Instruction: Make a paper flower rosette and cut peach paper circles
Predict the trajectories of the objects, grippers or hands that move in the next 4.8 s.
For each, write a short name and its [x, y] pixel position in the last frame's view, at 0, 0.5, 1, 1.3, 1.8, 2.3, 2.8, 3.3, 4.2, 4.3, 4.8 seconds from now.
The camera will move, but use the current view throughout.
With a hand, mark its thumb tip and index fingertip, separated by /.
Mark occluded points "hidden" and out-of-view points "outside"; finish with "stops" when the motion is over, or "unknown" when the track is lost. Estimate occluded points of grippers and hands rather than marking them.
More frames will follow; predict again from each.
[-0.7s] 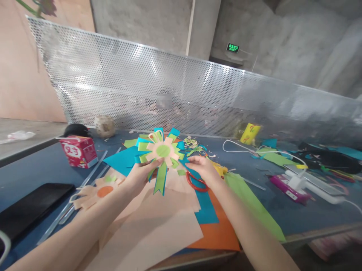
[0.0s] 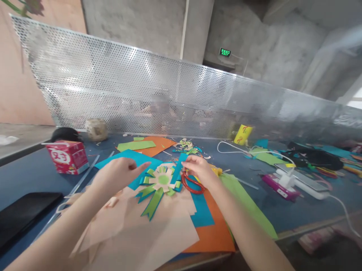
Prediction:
blue paper strip: [178, 168] [157, 179] [153, 175] [152, 174] [149, 176] [150, 175] [148, 175] [147, 173] [152, 173] [155, 175] [161, 175]
yellow hot glue gun: [216, 171] [211, 169] [211, 147] [198, 149] [181, 158] [182, 159] [182, 159] [182, 159] [200, 155] [205, 157] [205, 168]
left hand: [154, 170]/[141, 179] [165, 172]/[159, 179] [161, 165]/[159, 172] [158, 164]/[159, 171] [154, 164]/[154, 173] [155, 166]/[153, 176] [152, 163]/[148, 174] [152, 162]/[149, 174] [156, 164]/[153, 173] [158, 167]/[156, 173] [164, 169]/[159, 172]
right hand: [181, 163]/[185, 163] [202, 171]/[207, 170] [208, 154]/[208, 154] [198, 153]/[197, 150] [181, 167]/[184, 171] [181, 168]/[186, 171] [181, 168]/[186, 169] [182, 168]/[184, 165] [196, 158]/[199, 156] [201, 158]/[203, 159] [198, 160]/[202, 164]

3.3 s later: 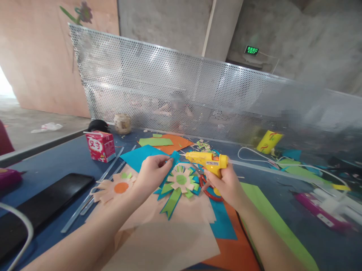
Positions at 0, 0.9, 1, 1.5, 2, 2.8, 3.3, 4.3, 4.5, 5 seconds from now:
green, peach and blue paper rosette: [181, 180] [181, 180] [181, 180] [181, 180] [181, 180] [183, 176] [185, 155] [184, 153] [187, 154] [188, 156]
blue paper strip: [169, 170] [173, 171] [176, 173] [181, 173] [200, 170] [202, 170] [205, 165] [201, 168] [204, 164] [207, 163]
yellow hot glue gun: [209, 161] [225, 158] [229, 162] [229, 173] [247, 176] stops
left hand: [174, 160]/[170, 171] [177, 162]/[174, 170] [180, 165]/[177, 171] [185, 168]/[180, 170] [185, 165]/[177, 168] [179, 167]/[169, 162] [176, 156]/[164, 146] [179, 158]/[174, 154] [183, 161]/[179, 156] [183, 164]/[182, 160]
right hand: [204, 170]/[206, 167] [217, 161]/[219, 159] [221, 162]/[223, 163] [219, 164]/[222, 168] [201, 163]/[203, 169] [200, 169]/[204, 172] [205, 165]/[202, 163] [201, 168]/[201, 168] [203, 166]/[204, 169] [206, 165]/[206, 167]

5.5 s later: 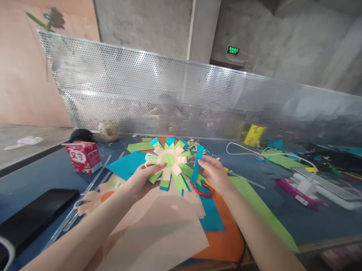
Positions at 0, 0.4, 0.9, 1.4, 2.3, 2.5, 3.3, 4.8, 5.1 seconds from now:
green, peach and blue paper rosette: [168, 160] [155, 151] [156, 157] [159, 165] [164, 168] [164, 168] [165, 168] [175, 182] [174, 181]
blue paper strip: [197, 163] [199, 167] [191, 166] [187, 168] [187, 172] hidden hidden [198, 187] [198, 188]
left hand: [167, 164]/[164, 162] [152, 154]/[153, 152] [152, 159]/[153, 154] [154, 166]/[156, 162] [159, 168]/[161, 165] [160, 169]/[161, 165] [162, 168]/[162, 165] [155, 188]/[170, 180] [158, 189]/[174, 180]
right hand: [197, 161]/[192, 160] [199, 160]/[198, 159] [190, 166]/[189, 167] [189, 171]/[186, 171] [186, 176]/[178, 172] [186, 176]/[178, 173] [186, 179]/[176, 174] [203, 180]/[191, 171] [202, 181]/[191, 174]

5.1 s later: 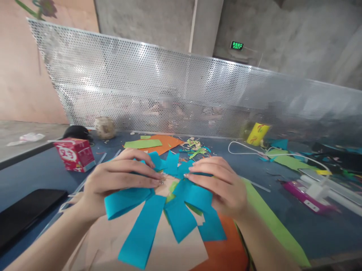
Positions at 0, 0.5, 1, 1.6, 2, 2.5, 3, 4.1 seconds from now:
green, peach and blue paper rosette: [167, 186] [166, 168] [167, 168] [168, 173] [168, 172] stops
blue paper strip: [196, 195] [200, 172] [197, 184] hidden hidden hidden hidden hidden
left hand: [147, 197]/[166, 186] [157, 172]/[158, 171] [165, 169]/[162, 167] [167, 176]/[164, 172] stops
right hand: [201, 186]/[188, 178] [190, 173]/[186, 172] [184, 172]/[184, 169] [185, 175]/[186, 175] [185, 175]/[186, 175] [184, 174]/[186, 173] stops

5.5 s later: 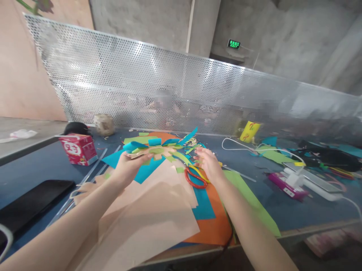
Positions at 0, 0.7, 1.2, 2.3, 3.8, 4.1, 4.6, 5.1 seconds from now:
green, peach and blue paper rosette: [157, 151] [170, 167] [170, 167] [172, 170] [171, 166] [171, 165] [166, 154] [150, 145]
blue paper strip: [188, 137] [188, 167] [188, 167] [188, 170] [189, 166] [188, 165] [178, 149] [177, 141]
left hand: [154, 155]/[154, 151] [156, 172]/[169, 167] [158, 172]/[169, 168] [159, 176]/[170, 171] [158, 170]/[168, 166] [159, 170]/[168, 165] [158, 159]/[158, 156] [150, 150]/[145, 150]
right hand: [196, 152]/[195, 149] [183, 170]/[181, 157] [185, 169]/[183, 158] [182, 173]/[185, 152] [189, 166]/[186, 155] [190, 164]/[185, 155] [188, 159]/[192, 143] [197, 150]/[197, 159]

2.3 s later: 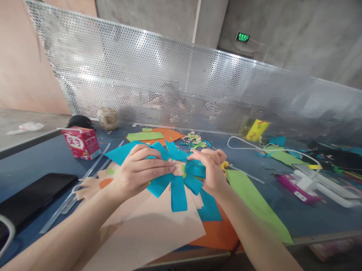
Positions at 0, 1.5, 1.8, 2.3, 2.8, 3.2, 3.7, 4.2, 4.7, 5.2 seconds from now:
green, peach and blue paper rosette: [178, 169] [176, 164] [177, 163] [171, 151] [153, 141] [158, 145] [156, 145] [167, 159] [142, 135] [160, 145]
blue paper strip: [195, 169] [196, 164] [195, 164] [184, 146] [183, 137] [194, 140] [193, 147] [188, 158] [191, 148] [193, 141]
yellow hot glue gun: [224, 166] [224, 166] [224, 166] [224, 166] [224, 166] [224, 166] [213, 163] [218, 164] [222, 140] [221, 141]
left hand: [164, 174]/[176, 170] [163, 168]/[174, 164] [164, 167]/[174, 163] [163, 156]/[162, 153] [155, 146]/[149, 145] [158, 148]/[155, 146] [155, 149]/[155, 144] [155, 160]/[164, 157] [142, 137]/[140, 134] [156, 149]/[154, 147]
right hand: [188, 172]/[192, 149] [195, 164]/[193, 153] [196, 163]/[192, 153] [195, 157]/[200, 140] [204, 148]/[204, 157] [204, 149]/[202, 150] [216, 161]/[218, 159] [215, 170]/[220, 169] [216, 149]/[215, 144] [211, 146]/[212, 144]

